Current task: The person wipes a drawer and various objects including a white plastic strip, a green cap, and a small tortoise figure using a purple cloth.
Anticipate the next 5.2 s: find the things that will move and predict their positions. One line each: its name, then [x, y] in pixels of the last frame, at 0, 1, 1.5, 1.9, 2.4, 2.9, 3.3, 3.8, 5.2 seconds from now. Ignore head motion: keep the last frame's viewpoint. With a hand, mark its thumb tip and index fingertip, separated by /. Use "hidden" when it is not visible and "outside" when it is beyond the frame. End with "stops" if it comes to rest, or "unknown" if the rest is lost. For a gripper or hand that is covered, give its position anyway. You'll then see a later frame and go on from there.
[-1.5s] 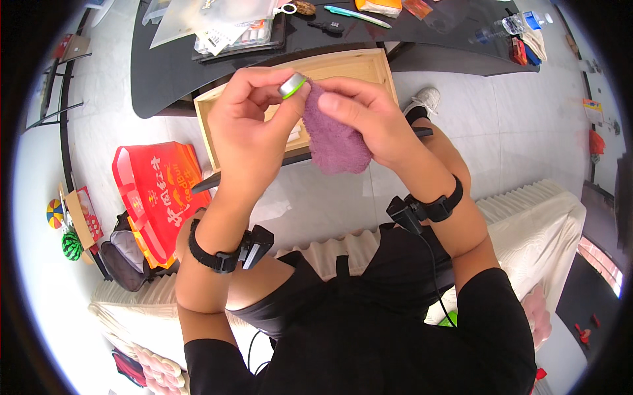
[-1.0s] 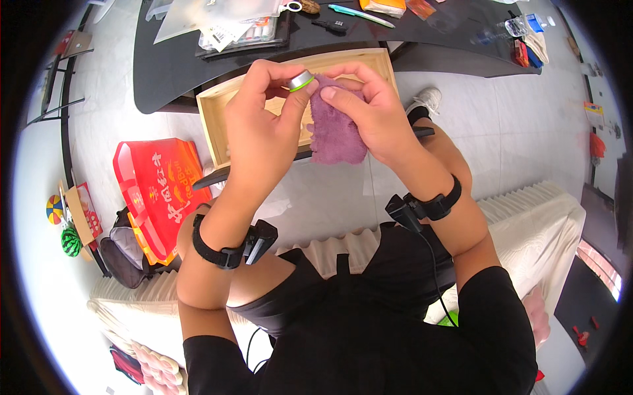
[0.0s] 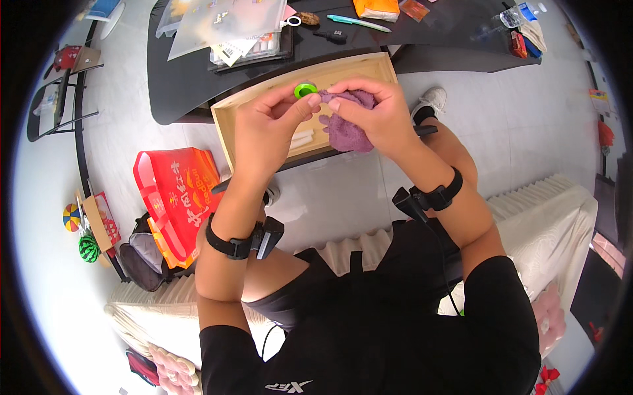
purple cloth: [348, 126] [344, 131] [340, 129] [344, 131] [357, 114] [357, 131] [362, 140] [365, 122] [358, 97]
green and silver cap: [306, 91] [322, 90] [323, 89] [327, 88] [319, 100] [332, 108] [332, 118] [330, 119] hidden
left hand: [315, 98]/[309, 87] [315, 95]/[316, 87] [322, 99]/[318, 83] [328, 102]/[321, 87] [323, 111]/[319, 90] [332, 121]/[330, 95] [329, 129]/[333, 105] [330, 132]/[331, 107] [319, 97]/[339, 112]
right hand: [335, 103]/[331, 93] [330, 105]/[329, 99] [331, 95]/[330, 95] [339, 94]/[336, 92] [338, 110]/[337, 97] [344, 108]/[340, 92] [341, 118]/[333, 108] [350, 130]/[343, 118] [338, 130]/[339, 125]

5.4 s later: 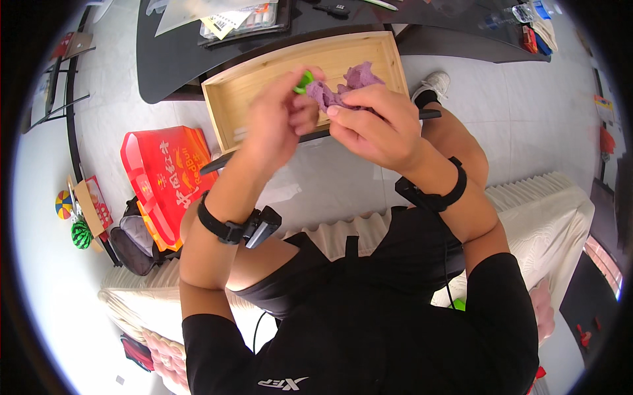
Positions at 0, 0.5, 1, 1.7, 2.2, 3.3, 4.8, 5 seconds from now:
purple cloth: [354, 81] [371, 93] [361, 97] [352, 119] [355, 123] [368, 117] [335, 59] [343, 85]
green and silver cap: [304, 83] [303, 75] [312, 70] [280, 84] hidden hidden [248, 120] [248, 120]
small black tool with oval handle: [334, 10] [334, 10] [334, 10] [334, 10] [334, 10] [334, 10] [317, 88] [284, 88]
left hand: [299, 67]/[325, 81] [288, 60]/[333, 62] [297, 67]/[331, 57] [284, 88]/[282, 82] [253, 110]/[253, 101] [245, 126]/[246, 124] [344, 86]/[320, 83] [330, 79]/[322, 88]
right hand: [339, 115]/[339, 110] [359, 90]/[366, 80] [354, 81]/[350, 63] [334, 86]/[325, 94] [338, 90]/[329, 94] [344, 86]/[332, 93] [364, 62]/[326, 28] [336, 66]/[319, 50]

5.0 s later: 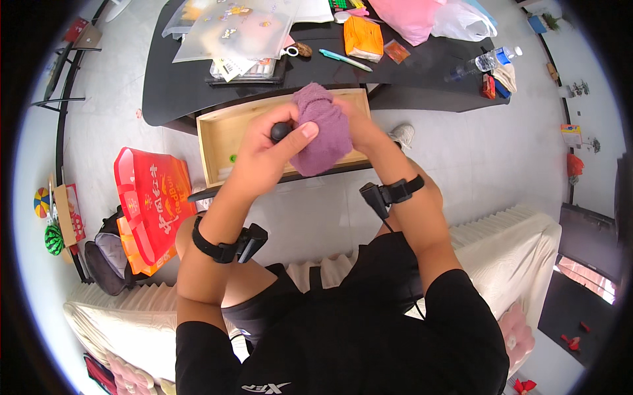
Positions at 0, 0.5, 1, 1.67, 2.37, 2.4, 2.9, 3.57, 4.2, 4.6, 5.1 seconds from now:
purple cloth: [321, 133] [330, 142] [326, 127] [314, 152] [324, 161] [325, 160] [318, 162] [322, 150] [333, 134] [326, 140] [358, 132]
small black tool with oval handle: [281, 131] [263, 114] [274, 124] [290, 102] [255, 104] [235, 95] [282, 117] [290, 95] [309, 126] [296, 125] [286, 146]
left hand: [315, 128]/[308, 134] [295, 105]/[289, 120] [285, 94]/[291, 105] [309, 97]/[311, 102] [261, 84]/[262, 101] [238, 77]/[248, 96] [279, 88]/[285, 106] [310, 106]/[306, 95] [312, 136]/[306, 124] [305, 128]/[299, 121] [275, 146]/[271, 144]
right hand: [317, 117]/[304, 103] [314, 134]/[305, 110] [335, 114]/[317, 95] [313, 121]/[299, 122] [316, 137]/[303, 134] [316, 140]/[303, 135] [312, 147]/[297, 135] [324, 125]/[311, 120] [331, 114]/[323, 108] [329, 113]/[316, 113] [364, 102]/[353, 104]

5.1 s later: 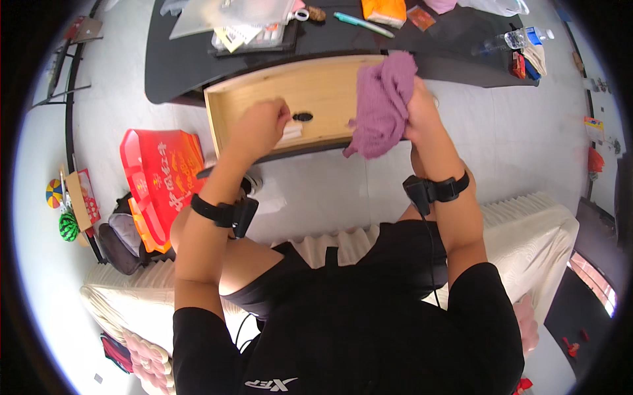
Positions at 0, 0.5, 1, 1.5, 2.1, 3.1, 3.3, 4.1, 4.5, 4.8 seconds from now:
purple cloth: [382, 105] [358, 124] [356, 124] [355, 135] [360, 119] [330, 105] [323, 103] [321, 111] [333, 112] [332, 105]
small brown tortoise figure: [315, 14] [315, 14] [315, 14] [315, 14] [334, 41] [311, 81] [312, 80] [318, 79] [321, 79] [310, 66]
left hand: [289, 116]/[286, 115] [316, 121]/[310, 120] [335, 114]/[330, 113] [326, 37]/[336, 24] [318, 47]/[312, 44] [314, 92]/[310, 71] [309, 94]/[307, 73] [305, 86]/[309, 53] [324, 96]/[312, 52] [312, 85]/[306, 53]
right hand: [389, 71]/[377, 73] [344, 101]/[333, 105] [345, 98]/[333, 104] [339, 112]/[330, 120] [351, 81]/[336, 99] [333, 61]/[311, 69] [329, 66]/[306, 73] [314, 78]/[295, 80] [339, 67]/[314, 68] [329, 73]/[310, 82]

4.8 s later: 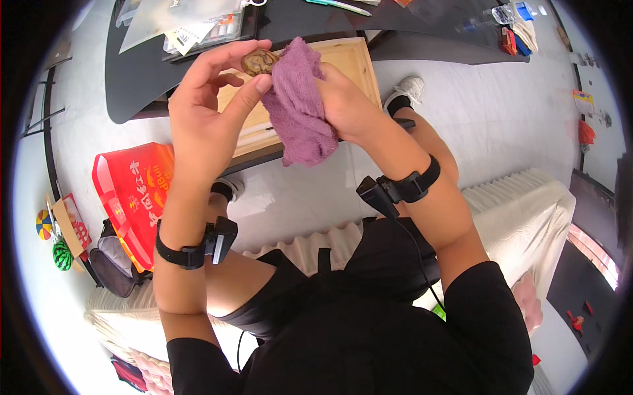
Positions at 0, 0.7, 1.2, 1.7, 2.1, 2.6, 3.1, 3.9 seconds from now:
purple cloth: [300, 104] [323, 110] [332, 109] [324, 100] [321, 103] [329, 101] [319, 104] [323, 107]
small brown tortoise figure: [260, 63] [296, 78] [301, 80] [295, 69] [287, 64] [303, 80] [296, 83] [296, 83]
left hand: [271, 83]/[260, 46] [292, 94]/[285, 48] [291, 93]/[291, 45] [297, 89]/[293, 43] [300, 81]/[289, 39] [311, 105]/[309, 55] [308, 107]/[304, 62] [300, 103]/[305, 60]
right hand: [292, 66]/[271, 79] [322, 59]/[297, 59] [333, 63]/[301, 62] [323, 63]/[298, 59] [326, 66]/[301, 61] [325, 65]/[294, 66] [314, 72]/[291, 72] [322, 72]/[295, 70]

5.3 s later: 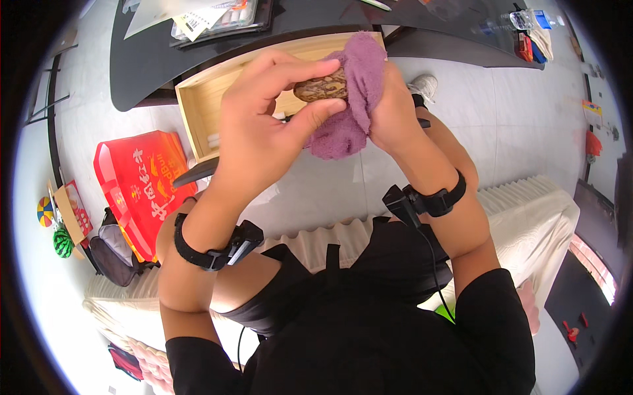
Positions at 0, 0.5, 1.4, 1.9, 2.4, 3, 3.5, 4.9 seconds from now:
purple cloth: [356, 99] [340, 99] [323, 111] [328, 93] [336, 103] [338, 108] [329, 105] [368, 95]
small brown tortoise figure: [322, 87] [317, 72] [261, 67] [284, 91] [303, 105] [306, 106] [300, 105] [327, 120]
left hand: [333, 108]/[333, 64] [331, 98]/[310, 61] [241, 57]/[285, 39] [278, 63]/[280, 69] [326, 119]/[304, 83] [328, 119]/[303, 87] [329, 123]/[305, 85] [360, 143]/[343, 114]
right hand: [347, 66]/[335, 64] [338, 84]/[321, 71] [322, 73]/[298, 70] [328, 69]/[306, 58] [332, 78]/[313, 81] [324, 78]/[304, 88] [319, 100]/[302, 90] [364, 70]/[345, 87]

